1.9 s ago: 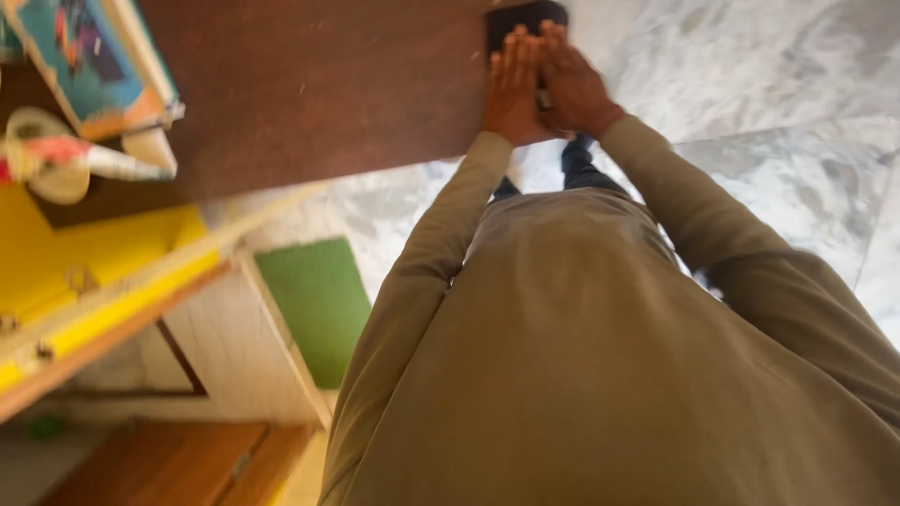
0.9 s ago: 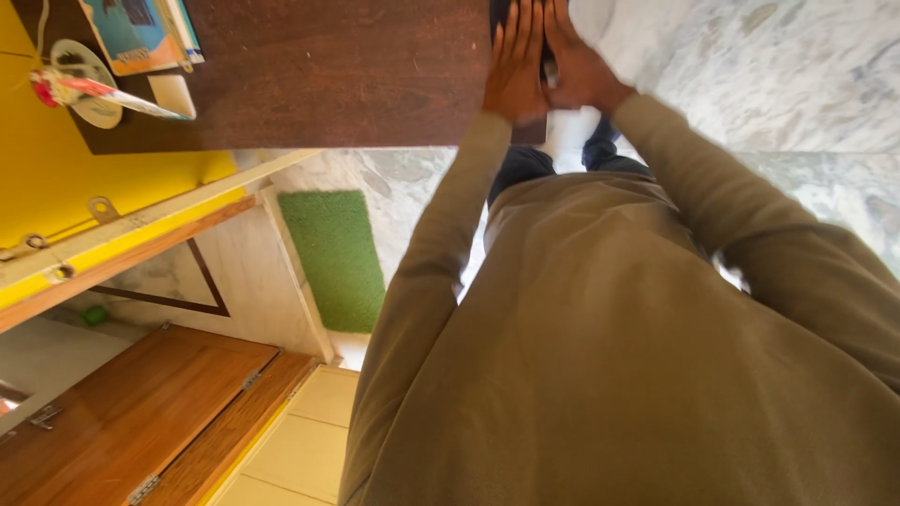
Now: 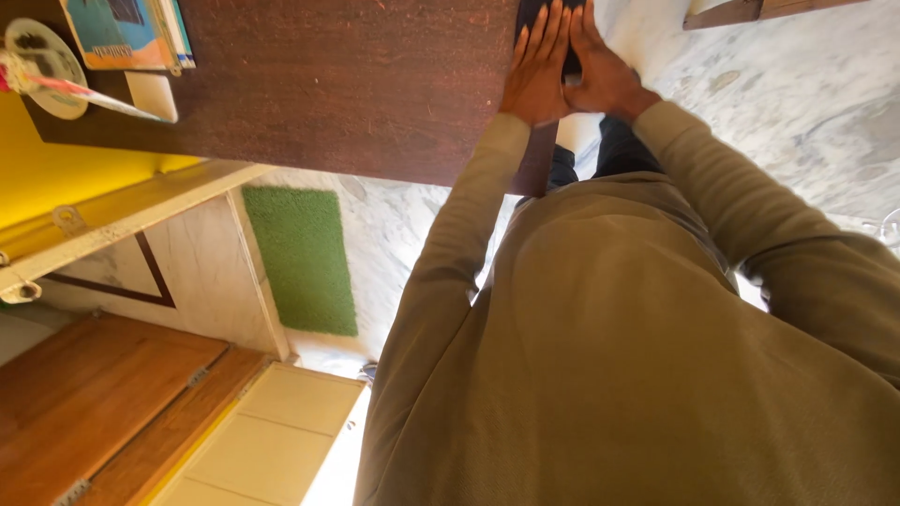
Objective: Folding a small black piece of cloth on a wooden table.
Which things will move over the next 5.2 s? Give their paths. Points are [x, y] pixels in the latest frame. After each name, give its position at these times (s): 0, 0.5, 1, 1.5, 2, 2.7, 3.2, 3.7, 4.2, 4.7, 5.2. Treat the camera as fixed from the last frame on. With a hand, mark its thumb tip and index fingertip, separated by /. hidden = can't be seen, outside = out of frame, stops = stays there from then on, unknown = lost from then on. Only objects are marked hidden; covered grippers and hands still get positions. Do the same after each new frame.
small black cloth: [554, 28] [549, 30] [545, 22] [553, 17] outside outside outside outside outside outside outside
left hand: [592, 103]/[568, 13] [586, 100]/[561, 17] [587, 100]/[558, 14] [593, 78]/outside [596, 10]/outside outside outside outside outside outside outside
right hand: [559, 90]/[577, 9] [556, 100]/[571, 12] [560, 92]/[566, 8] [546, 62]/outside [588, 24]/outside outside outside outside outside outside outside

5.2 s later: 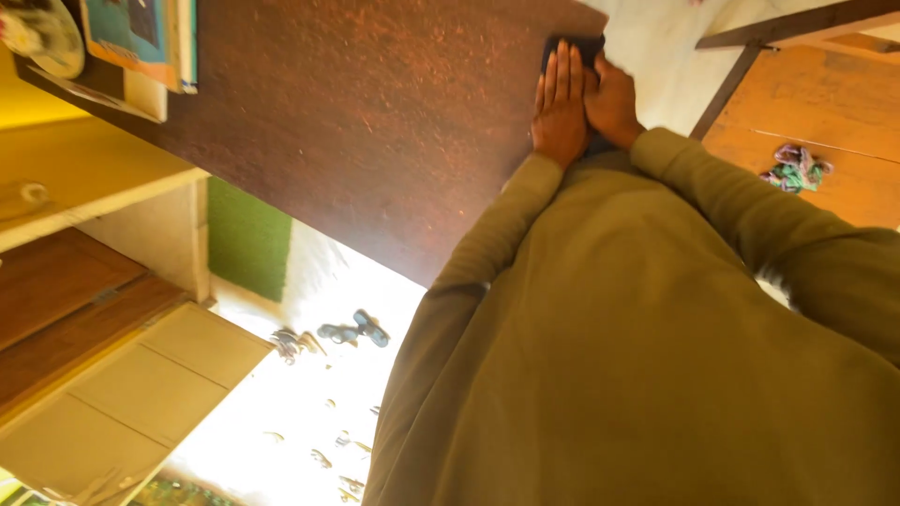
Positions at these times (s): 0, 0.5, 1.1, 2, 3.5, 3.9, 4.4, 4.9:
small black cloth: [577, 65] [589, 50] [574, 64] [594, 38] [597, 26] [586, 21] outside outside
left hand: [581, 95]/[573, 50] [628, 100]/[585, 47] [644, 87]/[562, 62] [650, 62]/[576, 27] [636, 52]/[576, 23] [625, 45]/[571, 16] [593, 16]/outside [587, 9]/outside
right hand: [584, 67]/[584, 51] [602, 38]/[603, 18] [579, 51]/[578, 41] [590, 34]/[590, 27] [599, 29]/[604, 17] [589, 31]/[588, 31] outside outside

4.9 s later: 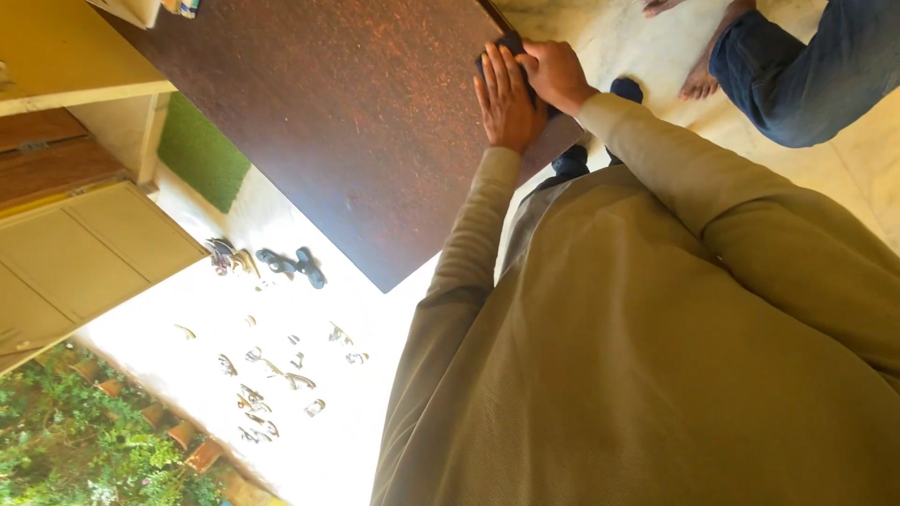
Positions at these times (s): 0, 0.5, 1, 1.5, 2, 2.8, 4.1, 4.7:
small black cloth: [512, 59] [533, 50] [551, 54] [535, 84] [542, 86] [520, 78] [493, 65] [499, 54]
left hand: [542, 89]/[505, 51] [567, 79]/[532, 38] [580, 84]/[539, 43] [563, 104]/[525, 70] [569, 108]/[531, 78] [563, 94]/[510, 71] [524, 79]/[481, 58] [529, 71]/[485, 51]
right hand: [520, 62]/[522, 60] [541, 45]/[545, 38] [555, 50]/[557, 44] [543, 77]/[546, 70] [552, 81]/[551, 73] [534, 78]/[531, 64] [500, 60]/[502, 63] [509, 51]/[510, 55]

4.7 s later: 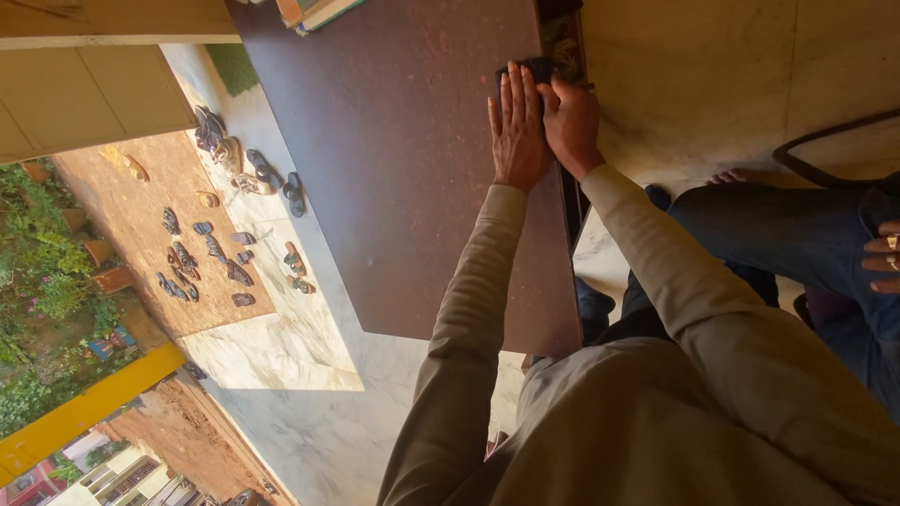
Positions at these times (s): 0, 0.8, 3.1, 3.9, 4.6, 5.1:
small black cloth: [532, 82] [474, 12] [607, 80] [561, 108] [489, 164] [441, 123]
left hand: [548, 116]/[521, 71] [501, 39]/outside [611, 93]/[596, 40] [573, 152]/[534, 116] [522, 215]/[469, 178] [461, 141]/[417, 118]
right hand: [541, 88]/[542, 87] [490, 18]/[493, 0] unknown

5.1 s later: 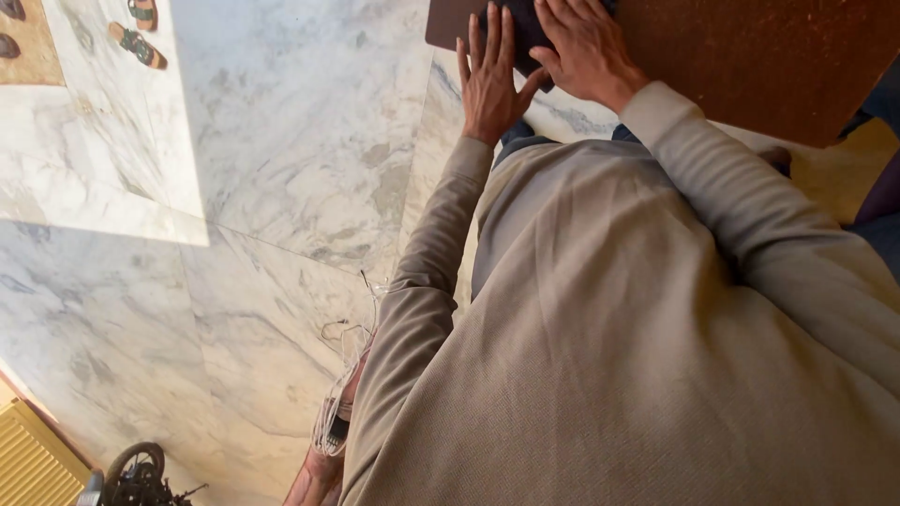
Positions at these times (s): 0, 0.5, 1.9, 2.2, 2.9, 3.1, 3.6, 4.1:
small black cloth: [526, 28] [573, 22] outside outside outside outside outside outside
left hand: [546, 63]/[504, 9] [545, 16]/outside outside outside outside outside outside outside
right hand: [532, 47]/[538, 11] outside outside outside outside outside outside outside

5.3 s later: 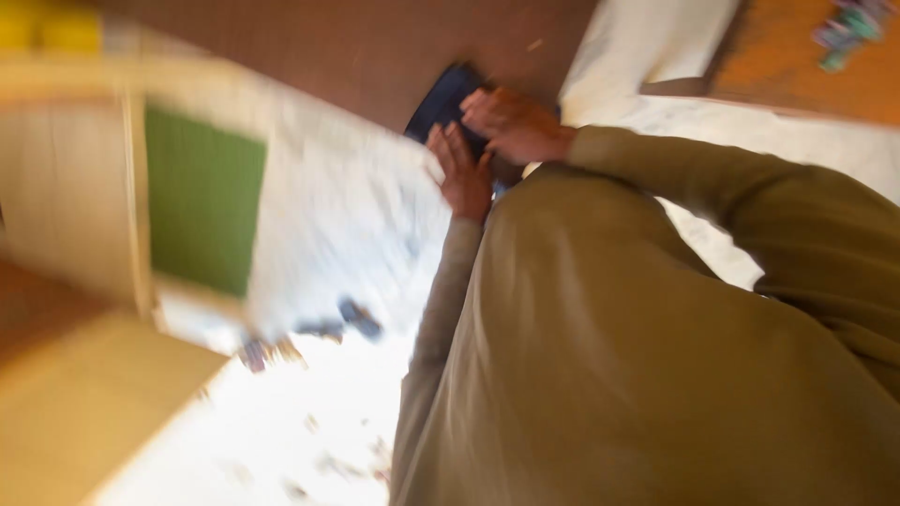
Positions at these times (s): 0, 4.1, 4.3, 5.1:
small black cloth: [453, 110] [455, 130] [462, 128] [456, 167]
left hand: [487, 145]/[448, 120] [496, 162]/[459, 143] [474, 134]/[450, 118] [476, 183]/[446, 171]
right hand: [488, 145]/[465, 112] [480, 153]/[462, 131] unknown

